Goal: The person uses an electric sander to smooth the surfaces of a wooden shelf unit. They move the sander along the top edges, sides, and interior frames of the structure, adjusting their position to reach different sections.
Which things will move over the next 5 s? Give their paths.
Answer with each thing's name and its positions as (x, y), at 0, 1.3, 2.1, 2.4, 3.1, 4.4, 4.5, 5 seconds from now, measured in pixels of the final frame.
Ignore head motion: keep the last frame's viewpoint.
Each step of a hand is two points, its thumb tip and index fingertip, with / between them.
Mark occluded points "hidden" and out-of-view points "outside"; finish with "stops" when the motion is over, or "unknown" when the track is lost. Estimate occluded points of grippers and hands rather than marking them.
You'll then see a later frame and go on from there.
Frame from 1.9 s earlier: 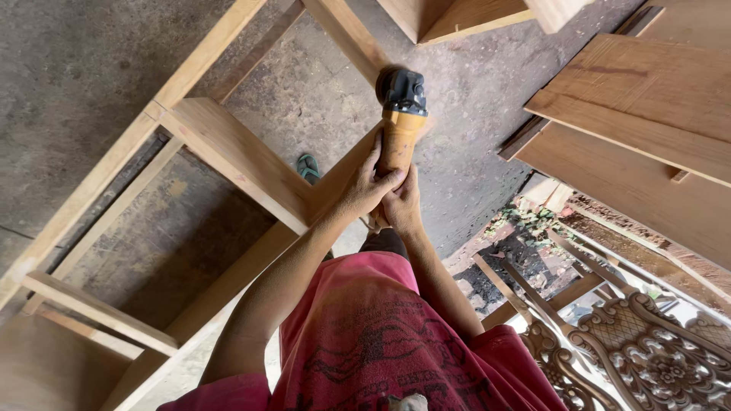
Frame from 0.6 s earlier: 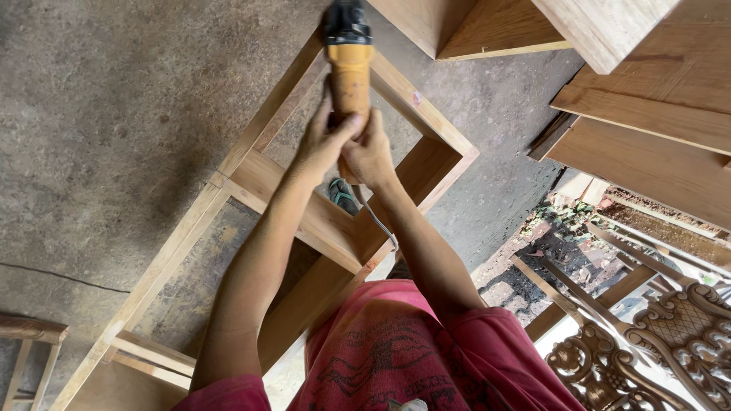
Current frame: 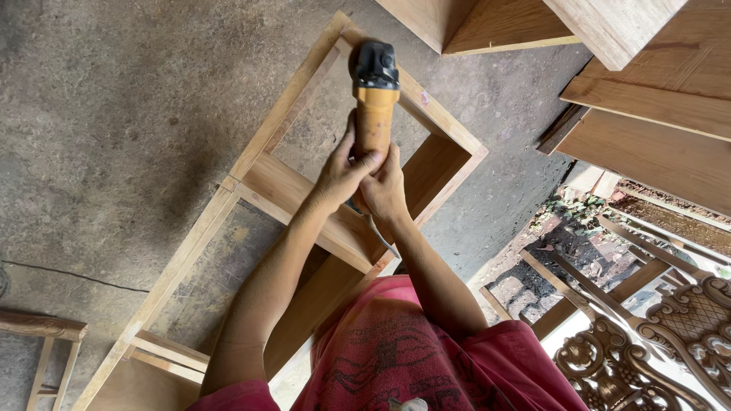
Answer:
orange and black electric sander: (375, 116) (367, 99) (424, 149) (444, 166) (456, 164) (467, 195) (462, 187) (434, 99)
left hand: (382, 152)/(355, 107) (375, 138)/(350, 92) (429, 184)/(406, 139) (449, 201)/(425, 153) (458, 199)/(436, 150) (470, 226)/(447, 181) (467, 220)/(442, 176) (453, 131)/(410, 97)
right hand: (356, 164)/(375, 145) (351, 150)/(369, 130) (402, 189)/(424, 169) (418, 203)/(442, 184) (426, 199)/(448, 179) (441, 227)/(459, 213) (439, 219)/(456, 205) (431, 144)/(435, 119)

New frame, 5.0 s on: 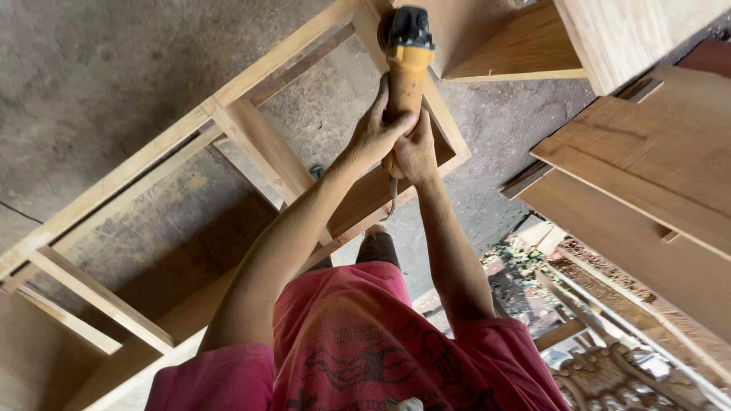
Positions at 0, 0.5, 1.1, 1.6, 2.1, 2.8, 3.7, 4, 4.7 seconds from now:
orange and black electric sander: (407, 80) (367, 125) (288, 204) (329, 179) (308, 195) (318, 182) (438, 94) (436, 104) (350, 173)
left hand: (413, 116)/(386, 70) (391, 155)/(345, 128) (315, 222)/(277, 210) (352, 202)/(309, 183) (335, 214)/(295, 198) (342, 202)/(304, 185) (460, 128)/(413, 98) (460, 134)/(410, 104) (385, 193)/(357, 174)
right hand: (390, 124)/(402, 103) (370, 169)/(375, 149) (316, 234)/(311, 215) (337, 217)/(342, 195) (327, 228)/(328, 204) (335, 217)/(340, 194) (437, 140)/(445, 118) (436, 148)/(443, 124) (377, 209)/(372, 176)

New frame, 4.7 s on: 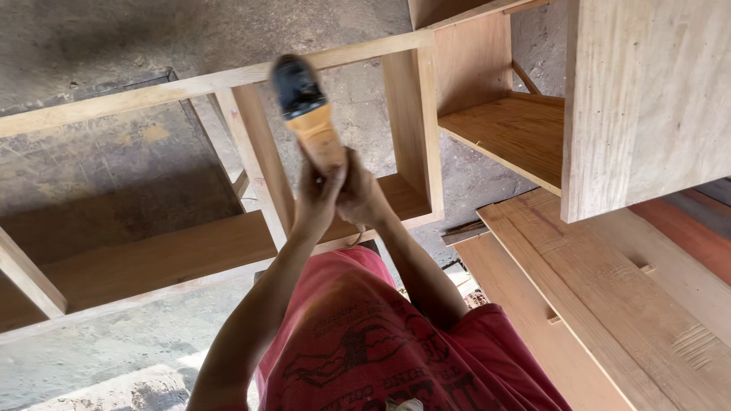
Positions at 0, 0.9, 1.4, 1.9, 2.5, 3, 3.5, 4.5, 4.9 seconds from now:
orange and black electric sander: (316, 132) (330, 118) (198, 102) (30, 89) (63, 90) (104, 115) (129, 121) (91, 130) (178, 127)
left hand: (342, 168)/(320, 138) (343, 152)/(307, 112) (216, 138)/(174, 103) (48, 124)/outside (83, 124)/(46, 88) (125, 149)/(95, 116) (153, 157)/(115, 121) (115, 165)/(88, 134) (197, 159)/(162, 125)
right hand: (327, 180)/(337, 145) (322, 162)/(336, 140) (218, 148)/(221, 125) (80, 149)/(83, 114) (87, 143)/(81, 113) (115, 165)/(124, 140) (136, 168)/(139, 143) (120, 184)/(128, 154) (187, 176)/(197, 152)

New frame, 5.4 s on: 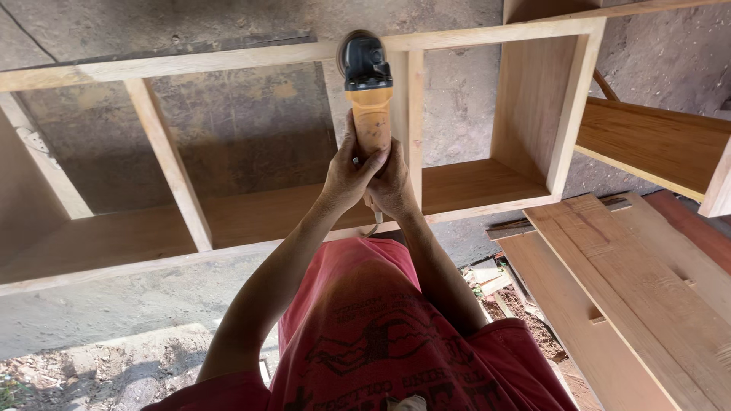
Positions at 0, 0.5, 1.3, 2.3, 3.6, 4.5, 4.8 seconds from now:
orange and black electric sander: (371, 116) (383, 121) (227, 139) (505, 76) (23, 179) outside outside
left hand: (384, 153)/(347, 112) (387, 159)/(352, 112) (253, 171)/(214, 141) (513, 112)/(481, 65) (36, 226)/outside outside outside
right hand: (360, 164)/(379, 140) (364, 168)/(381, 149) (249, 193)/(262, 152) (485, 125)/(496, 107) (76, 232)/(69, 188) outside outside

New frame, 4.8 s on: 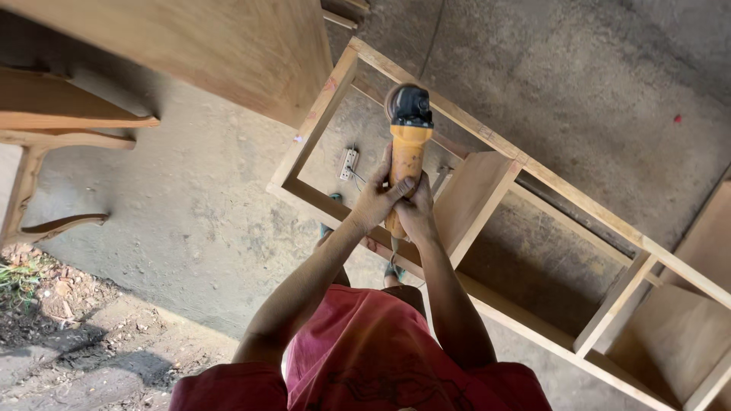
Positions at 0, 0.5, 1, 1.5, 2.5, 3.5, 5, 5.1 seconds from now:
orange and black electric sander: (407, 154) (404, 122) (401, 132) (412, 137) (409, 145) (478, 205) (463, 196) (463, 198)
left hand: (412, 181)/(389, 142) (406, 149)/(385, 116) (403, 155)/(383, 122) (412, 160)/(394, 129) (414, 163)/(395, 139) (478, 227)/(467, 191) (463, 218)/(447, 184) (465, 218)/(445, 186)
right hand: (393, 192)/(407, 168) (388, 166)/(401, 143) (386, 172)/(398, 153) (398, 179)/(409, 158) (397, 187)/(409, 171) (453, 227)/(464, 222) (445, 219)/(458, 213) (445, 221)/(456, 217)

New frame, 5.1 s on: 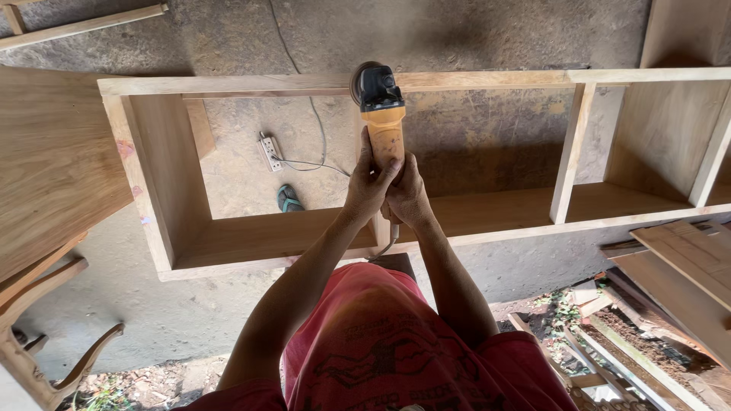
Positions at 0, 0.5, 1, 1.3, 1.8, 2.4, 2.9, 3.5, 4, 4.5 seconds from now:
orange and black electric sander: (386, 134) (366, 138) (291, 140) (372, 141) (325, 131) (433, 120) (471, 123) (575, 123) (598, 129) (463, 135)
left hand: (397, 159)/(364, 130) (378, 163)/(344, 129) (309, 166)/(272, 142) (384, 170)/(352, 135) (340, 158)/(309, 131) (444, 147)/(425, 124) (491, 145)/(450, 116) (587, 149)/(549, 116) (606, 158)/(572, 117) (483, 160)/(442, 135)
right hand: (381, 172)/(393, 156) (359, 176)/(373, 158) (304, 179)/(311, 155) (362, 177)/(378, 157) (336, 167)/(343, 142) (424, 155)/(438, 136) (474, 159)/(480, 141) (562, 159)/(574, 143) (576, 161)/(583, 149) (474, 173)/(475, 144)

